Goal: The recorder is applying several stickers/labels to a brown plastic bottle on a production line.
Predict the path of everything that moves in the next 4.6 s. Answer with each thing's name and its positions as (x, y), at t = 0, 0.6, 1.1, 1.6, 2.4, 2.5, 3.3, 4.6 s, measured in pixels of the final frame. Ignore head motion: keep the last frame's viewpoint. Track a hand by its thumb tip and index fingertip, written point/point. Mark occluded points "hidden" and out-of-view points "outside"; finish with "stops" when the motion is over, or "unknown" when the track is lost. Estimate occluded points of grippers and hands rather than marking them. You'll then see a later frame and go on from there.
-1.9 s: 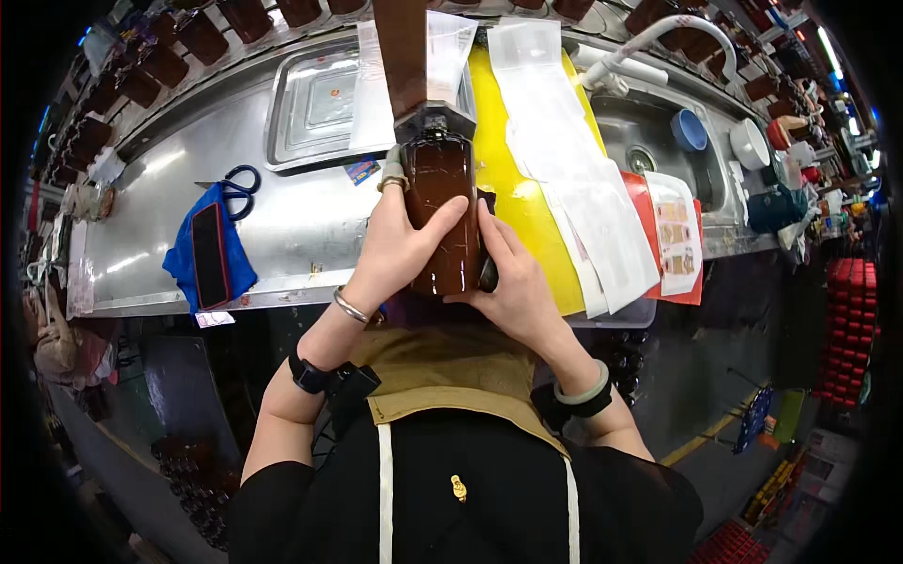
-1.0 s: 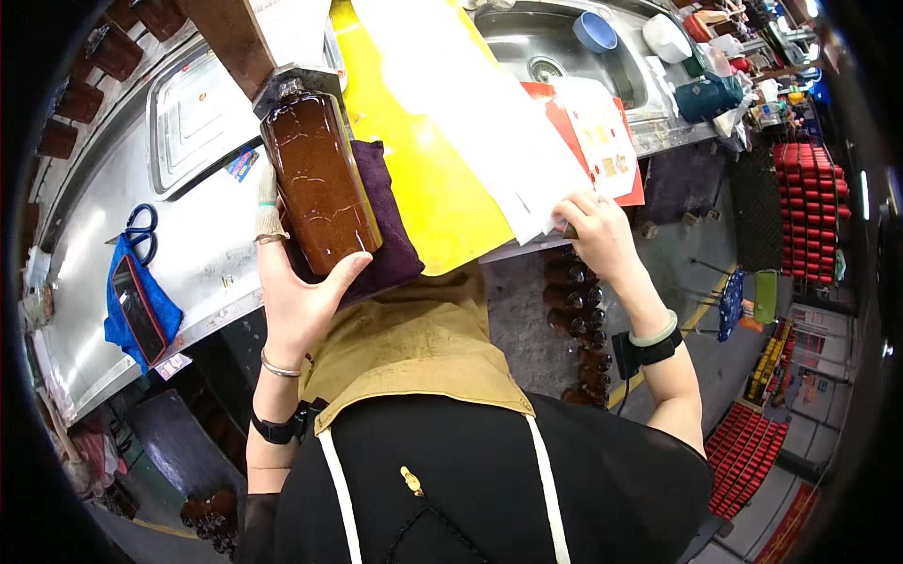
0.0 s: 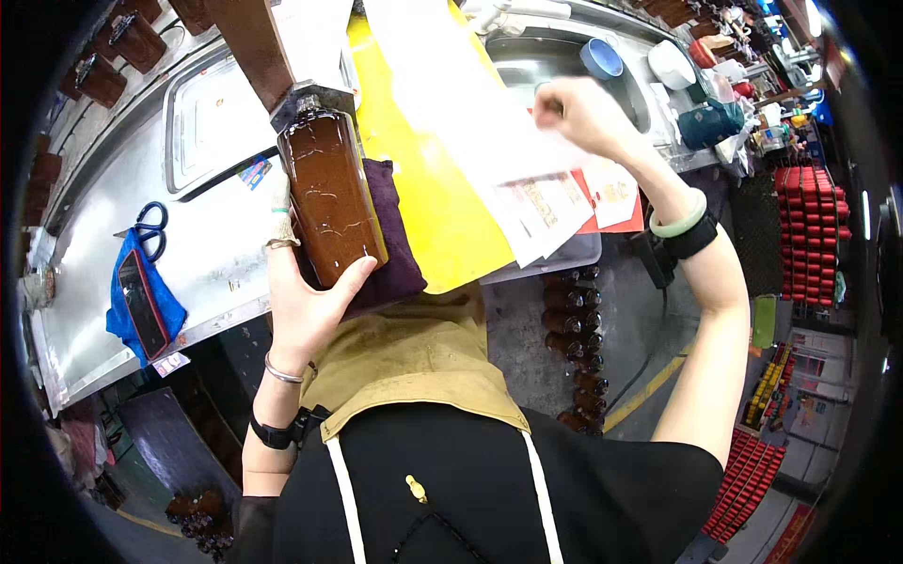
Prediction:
brown bottle: (330, 192) (352, 191) (360, 189) (360, 189) (351, 188) (352, 187) (337, 172) (345, 189)
dark green scraper card: (553, 107) hidden hidden hidden (399, 252) (400, 260) (452, 202) (429, 184)
white cover paper sheets: (473, 99) outside (689, 146) (632, 246) hidden hidden hidden hidden
clear label with gold text: hidden hidden (259, 41) (227, 75) (228, 110) (229, 120) (336, 201) (354, 209)
left hand: (365, 261)/(295, 198) (332, 232)/(280, 171) (273, 87)/(271, 69) (254, 94)/(259, 86) (223, 120)/(224, 103) (220, 124)/(221, 106) (385, 287)/(385, 230) (363, 241)/(299, 188)
right hand: (543, 118)/(543, 112) (470, 16)/(472, 13) (761, 197)/(766, 192) (669, 241)/(670, 238) (382, 268)/(365, 190) (389, 269)/(357, 198) (405, 199)/(398, 163) (420, 183)/(412, 139)

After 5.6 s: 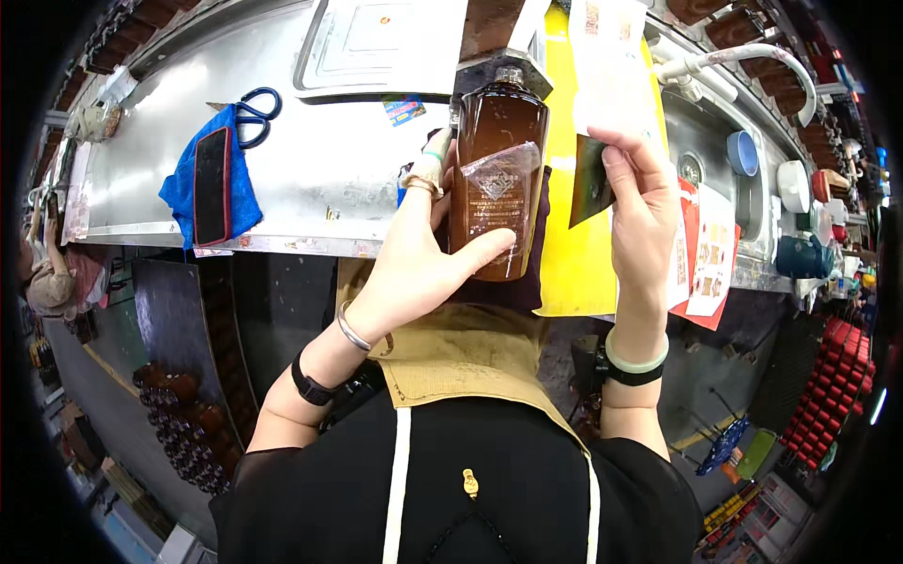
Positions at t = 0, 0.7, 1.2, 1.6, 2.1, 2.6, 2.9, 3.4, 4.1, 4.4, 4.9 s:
dark green scraper card: (590, 180) (585, 190) (564, 197) (611, 125) (576, 131) (574, 138) (577, 136) (579, 131) stops
clear label with gold text: (498, 197) (500, 207) (498, 205) (503, 179) stops
left hand: (508, 236)/(450, 135) (515, 245)/(452, 132) (514, 248)/(458, 138) (516, 246)/(457, 138) (506, 241)/(455, 140) (508, 261)/(446, 153) (511, 258)/(450, 156) (517, 255)/(464, 158) (510, 252)/(452, 156) stops
right hand: (605, 150)/(591, 128) (533, 179)/(534, 180) (517, 187)/(522, 157) (554, 100)/(562, 92) (526, 111)/(533, 96) (507, 131)/(533, 94) (512, 127)/(535, 96) (510, 117)/(533, 90) stops

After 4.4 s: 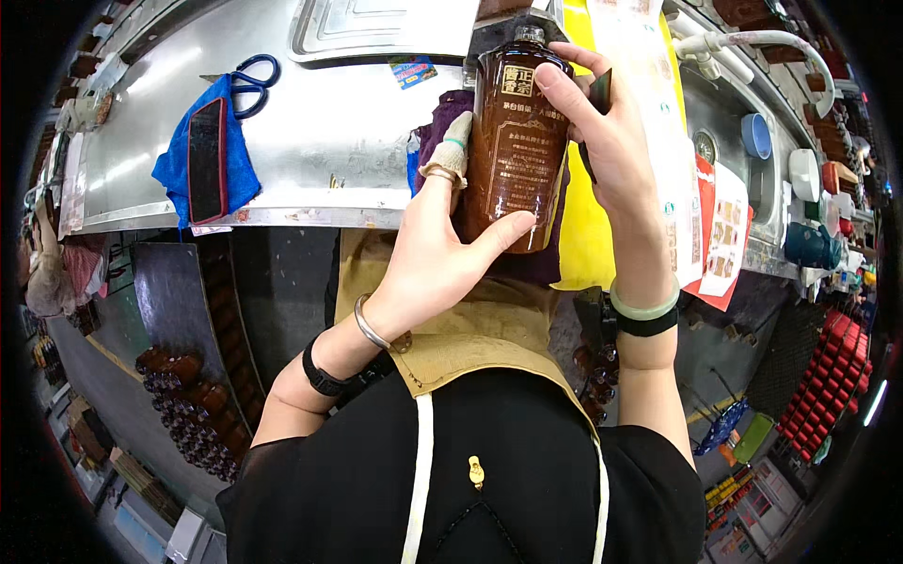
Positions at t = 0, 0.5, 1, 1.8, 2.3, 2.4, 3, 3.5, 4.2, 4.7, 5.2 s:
clear label with gold text: (523, 142) (522, 143) (520, 140) (519, 138) (521, 139) (520, 138) (519, 136) (520, 137) (535, 138) (548, 141) (503, 133)
left hand: (528, 219)/(464, 119) (525, 221)/(465, 120) (518, 211)/(468, 117) (516, 212)/(467, 120) (447, 154)/(465, 119) (441, 151)/(464, 120) unknown
right hand: (530, 77)/(552, 54) (527, 81)/(548, 52) (525, 79)/(551, 50) (527, 81)/(545, 51) (531, 74)/(548, 51) (530, 75)/(547, 52) (524, 85)/(549, 52) (526, 86)/(546, 53) (563, 67)/(555, 59) stops

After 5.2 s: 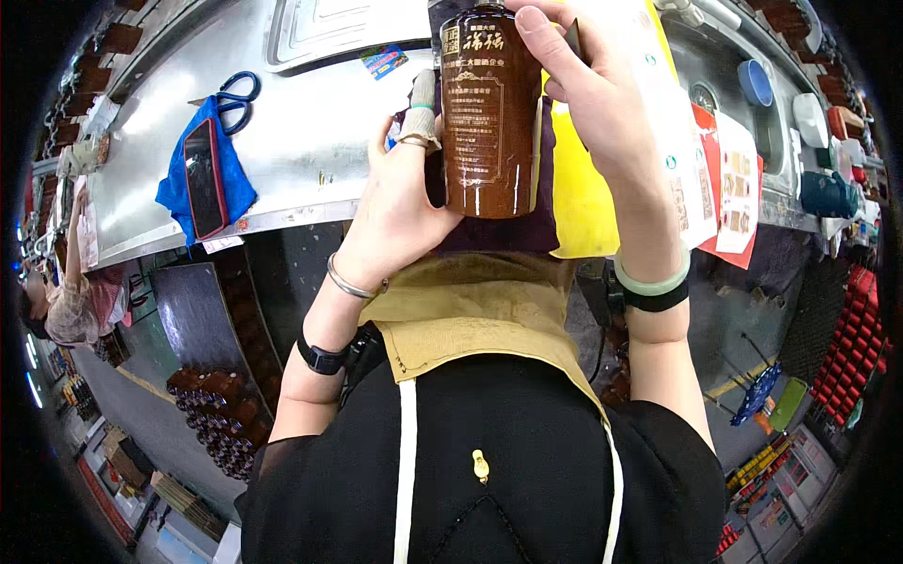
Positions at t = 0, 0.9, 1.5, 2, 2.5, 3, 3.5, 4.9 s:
dark green scraper card: (573, 41) (574, 52) (571, 56) (571, 59) (573, 59) (570, 55) (504, 55) (472, 69)
clear label with gold text: (476, 103) (501, 103) (493, 103) (494, 105) (495, 105) (501, 105) (499, 105) (514, 132)
left hand: (471, 191)/(450, 112) (468, 195)/(436, 100) (499, 178)/(441, 92) (503, 178)/(443, 93) (503, 177)/(444, 97) (506, 180)/(441, 103) (477, 166)/(422, 99) (320, 58)/(451, 53)
right hand: (513, 21)/(505, 18) (516, 28)/(516, 14) (500, 52)/(512, 15) (498, 56)/(514, 17) (499, 56)/(515, 17) (564, 42)/outside (544, 68)/(510, 49) (501, 84)/(485, 55)

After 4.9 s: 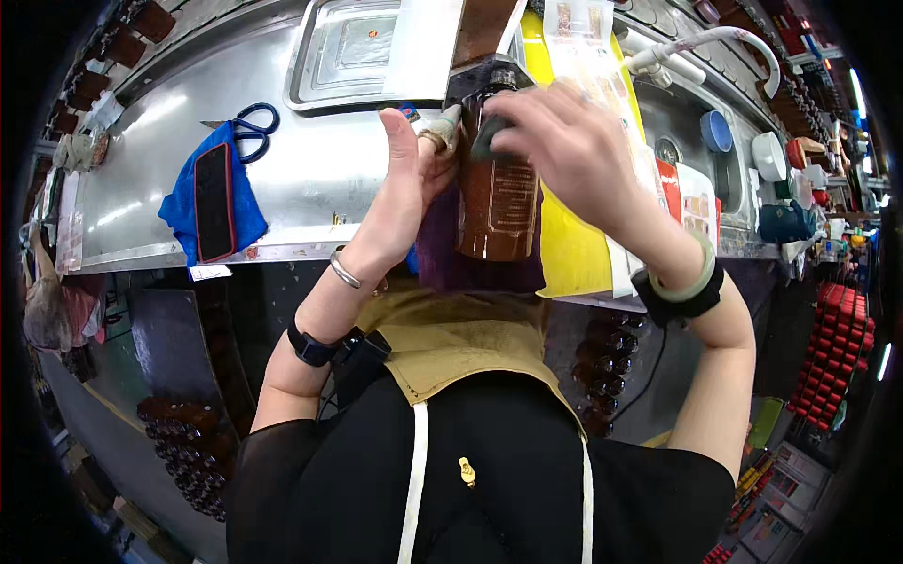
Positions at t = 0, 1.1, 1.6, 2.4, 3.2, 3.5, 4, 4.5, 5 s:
dark green scraper card: (488, 137) (482, 266) (522, 263) (502, 237) (485, 256) (478, 265) (474, 200) (575, 205) (705, 197)
clear label with gold text: (514, 190) (485, 168) (486, 166) (483, 166) (500, 174) (489, 170) (512, 147) (475, 165) (462, 149)
left hand: (369, 110)/(461, 117) (414, 99)/(476, 123) (511, 171)/(478, 131) (488, 250)/(466, 163) (481, 249)/(437, 160) (469, 249)/(448, 166) (470, 250)/(452, 177) (484, 250)/(449, 163) (479, 245)/(470, 178)
right hand: (509, 151)/(501, 127) (516, 240)/(506, 230) (535, 268)/(535, 250) (522, 265)/(502, 256) (506, 187)/(484, 169) (517, 244)/(495, 236) (508, 178)/(499, 163) (571, 216)/(575, 181) (680, 189)/(695, 200)

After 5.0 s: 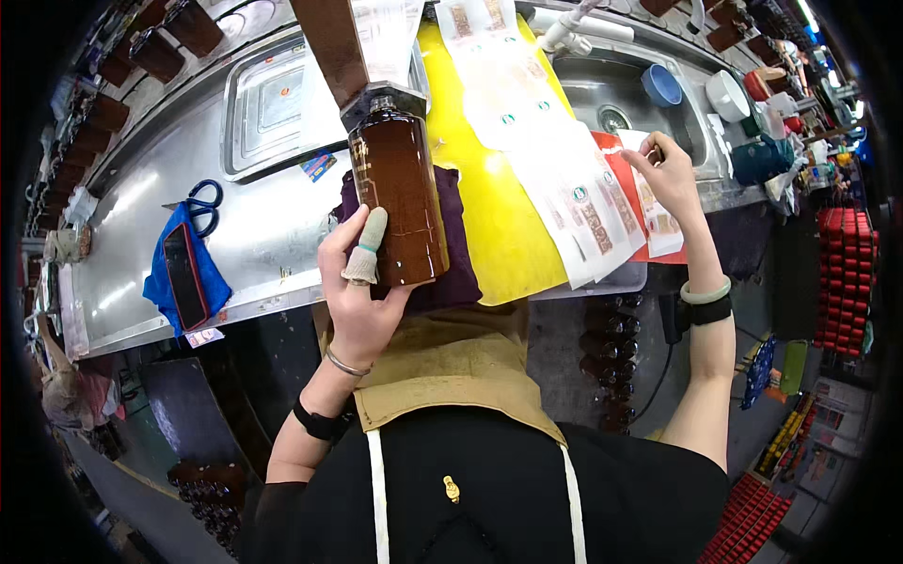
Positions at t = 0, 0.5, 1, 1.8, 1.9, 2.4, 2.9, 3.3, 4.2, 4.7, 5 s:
dark green scraper card: (655, 154) hidden hidden hidden hidden (552, 172) (487, 222) (499, 218) (496, 219) stops
strip label with round green logo: hidden (566, 140) (584, 126) (593, 106) (594, 106) (472, 189) (396, 255) (419, 244) stops
left hand: (411, 268)/(374, 210) (422, 272)/(376, 212) (419, 274)/(369, 212) (402, 270)/(360, 205) (405, 269)/(364, 204) (415, 277)/(358, 202) (356, 263)/(357, 221) (382, 249)/(375, 218) (379, 253)/(370, 223) (374, 249)/(369, 229) (376, 248)/(366, 218)
right hand: (624, 153)/(645, 160) (552, 112)/(574, 116) (563, 103)/(580, 111) (587, 81)/(597, 84) (586, 74)/(593, 78) (487, 179)/(498, 176) (426, 244)/(435, 232) (454, 231)/(470, 229) (453, 233)/(462, 230) stops

